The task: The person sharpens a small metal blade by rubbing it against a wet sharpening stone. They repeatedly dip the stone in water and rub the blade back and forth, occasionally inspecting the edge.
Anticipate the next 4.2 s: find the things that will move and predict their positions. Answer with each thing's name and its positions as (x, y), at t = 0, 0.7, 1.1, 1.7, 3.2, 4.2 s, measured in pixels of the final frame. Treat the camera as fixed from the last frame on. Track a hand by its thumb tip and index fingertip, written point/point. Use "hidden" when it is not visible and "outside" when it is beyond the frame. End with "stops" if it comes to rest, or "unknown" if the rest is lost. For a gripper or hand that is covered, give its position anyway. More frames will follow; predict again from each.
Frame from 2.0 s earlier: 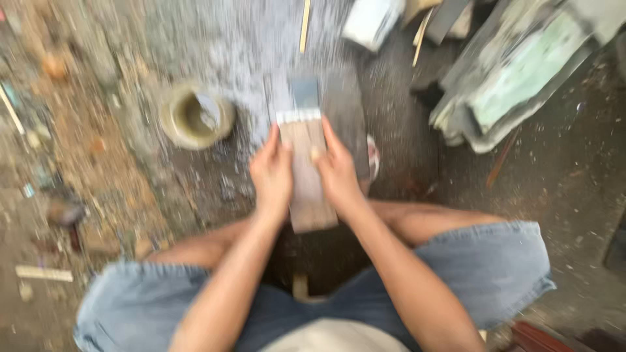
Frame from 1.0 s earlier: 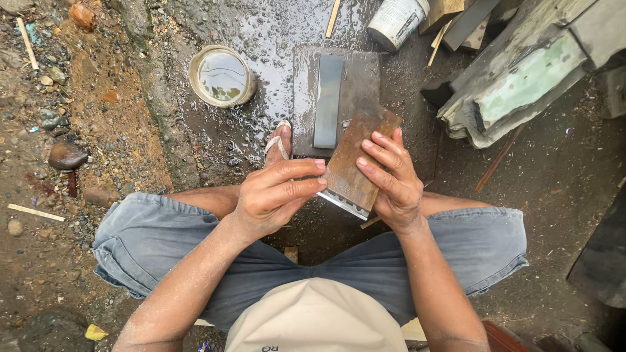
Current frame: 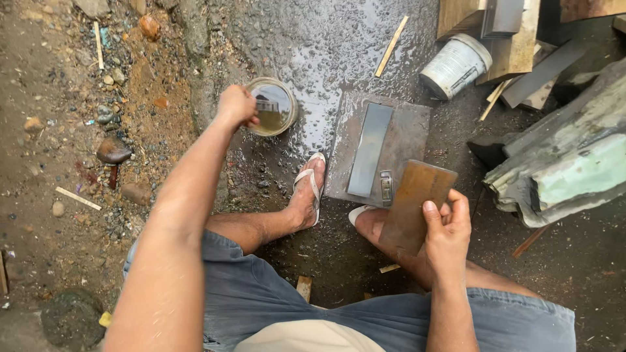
brown wooden block: (418, 208) (408, 171) (405, 168) (412, 165) stops
slotted metal blade: hidden hidden (331, 166) (366, 186) (367, 193) (358, 205)
left hand: (253, 98)/(257, 101) (243, 91)/(242, 89) (307, 161)/(314, 156) (343, 174)/(351, 171) (339, 194)/(348, 184) (349, 189)/(346, 198)
right hand: (426, 202)/(438, 187) (422, 160)/(431, 151) (421, 163)/(438, 148) (391, 192)/(386, 191) (367, 209)/(366, 192) (355, 214)/(354, 199)

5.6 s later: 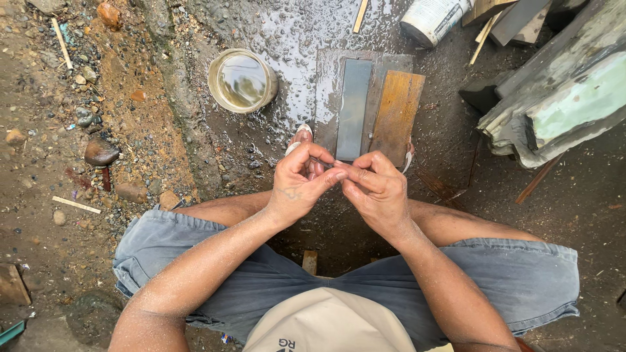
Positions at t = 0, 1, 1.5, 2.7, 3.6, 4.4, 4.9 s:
slotted metal blade: (335, 167) (330, 169) (334, 169) (339, 161) (340, 159) (343, 161) (352, 164)
left hand: (341, 173)/(329, 164) (336, 172)/(328, 163) (336, 171)/(328, 165) (324, 164)/(326, 157) (322, 154)/(327, 148) (325, 156)/(330, 147) (330, 154)/(331, 145)
right hand: (343, 181)/(336, 160) (339, 182)/(338, 166) (339, 185)/(336, 170) (346, 173)/(341, 173) (349, 173)/(344, 155) (350, 174)/(344, 158) (357, 183)/(353, 161)

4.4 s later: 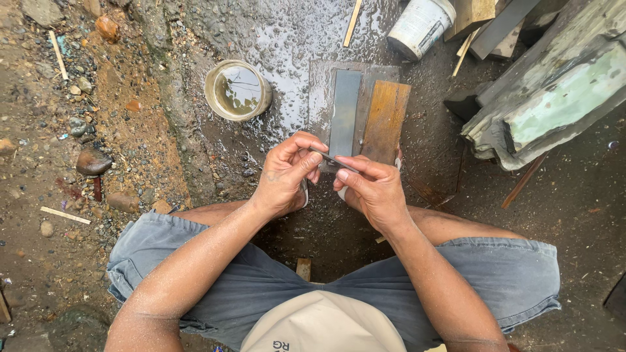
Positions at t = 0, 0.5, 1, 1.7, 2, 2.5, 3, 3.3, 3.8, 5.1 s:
slotted metal blade: (335, 162) (344, 166) (368, 222) (369, 221) (370, 217) (372, 211) (393, 191) (394, 192) (390, 189) (381, 189)
left hand: (318, 157)/(323, 149) (324, 156)/(324, 147) (349, 195)/(358, 177) (369, 218)/(362, 223) (362, 218)/(359, 219) (358, 200)/(356, 206) (350, 129)/(323, 116) (355, 123)/(325, 107) (344, 118)/(323, 114) (331, 111)/(323, 111)
right hand: (343, 175)/(337, 160) (349, 183)/(345, 162) (374, 231)/(375, 199) (372, 226)/(378, 200) (373, 221)/(380, 195) (375, 216)/(384, 191) (399, 196)/(405, 173) (398, 196)/(404, 174) (393, 194)/(402, 173) (385, 194)/(394, 174)

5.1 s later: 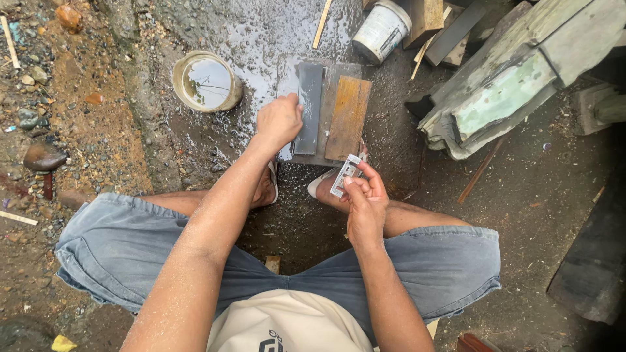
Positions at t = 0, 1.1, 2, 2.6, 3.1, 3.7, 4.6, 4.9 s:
brown wooden block: (347, 118) (347, 118) (347, 118) (347, 118) (348, 117) (320, 160) (309, 168) (307, 175)
slotted metal blade: (345, 176) (331, 179) (345, 174) (322, 180) (289, 148) (287, 140) (288, 143) (291, 144)
left hand: (299, 105)/(292, 105) (288, 91)/(301, 91) (291, 193)/(310, 159) (318, 186)/(317, 182) (283, 151)/(286, 153) (276, 135)/(279, 132) (279, 150)/(279, 145) (281, 147)/(282, 142)
right hand: (348, 179)/(357, 162) (335, 181)/(340, 165) (347, 178)/(358, 165) (329, 185)/(336, 172) (329, 119)/(373, 116) (319, 177)/(340, 138) (310, 188)/(332, 149) (306, 191)/(335, 147)

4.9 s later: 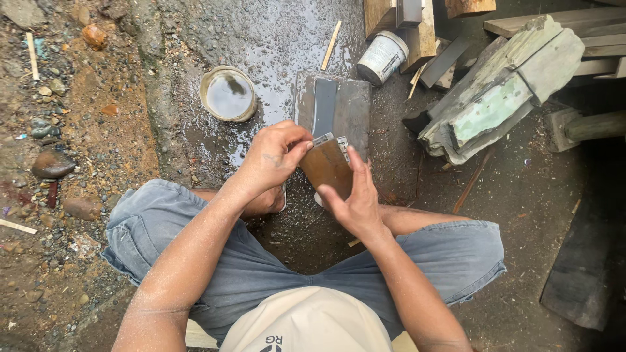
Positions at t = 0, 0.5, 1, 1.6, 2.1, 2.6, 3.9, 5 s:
brown wooden block: (328, 173) (331, 185) (319, 185) (316, 165) (320, 142) (318, 161) (317, 183) (331, 146)
slotted metal blade: (317, 143) (330, 136) (320, 147) (317, 129) (319, 106) (317, 124) (314, 145) (335, 111)
left hand: (308, 145)/(308, 142) (322, 131)/(322, 130) (313, 164)/(302, 147) (307, 151)/(301, 143) (311, 124)/(305, 114) (308, 135)/(302, 127) (304, 147)/(298, 139) (324, 127)/(318, 118)
right hand: (326, 188)/(354, 147) (337, 172)/(351, 139) (326, 171)/(337, 150) (327, 155)/(334, 142) (329, 137)/(336, 123) (326, 145)/(334, 132) (324, 153)/(328, 139) (344, 145)/(352, 134)

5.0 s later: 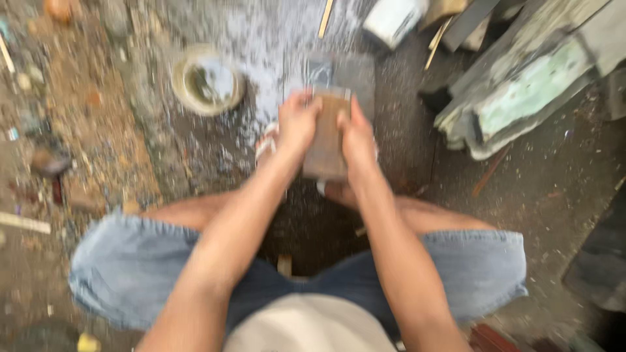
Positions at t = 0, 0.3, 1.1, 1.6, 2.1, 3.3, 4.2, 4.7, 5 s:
brown wooden block: (328, 136) (325, 146) (327, 161) (328, 123) (322, 146) (309, 139) (310, 181) (316, 183) (321, 185)
slotted metal blade: (332, 92) (330, 101) (330, 114) (333, 81) (324, 100) (308, 93) (306, 135) (312, 138) (319, 139)
left hand: (319, 112)/(312, 101) (317, 120)/(314, 111) (320, 128)/(316, 115) (319, 100)/(318, 90) (311, 118)/(306, 109) (296, 110)/(289, 101) (295, 136)/(290, 126) (301, 133)/(295, 124) (308, 141)/(304, 133)
right hand: (342, 135)/(354, 118) (338, 134)/(348, 116) (338, 137)/(349, 117) (339, 132)/(349, 115) (333, 131)/(344, 112) (320, 121)/(330, 102) (317, 144)/(323, 124) (323, 143)/(331, 123) (329, 151)/(338, 134)

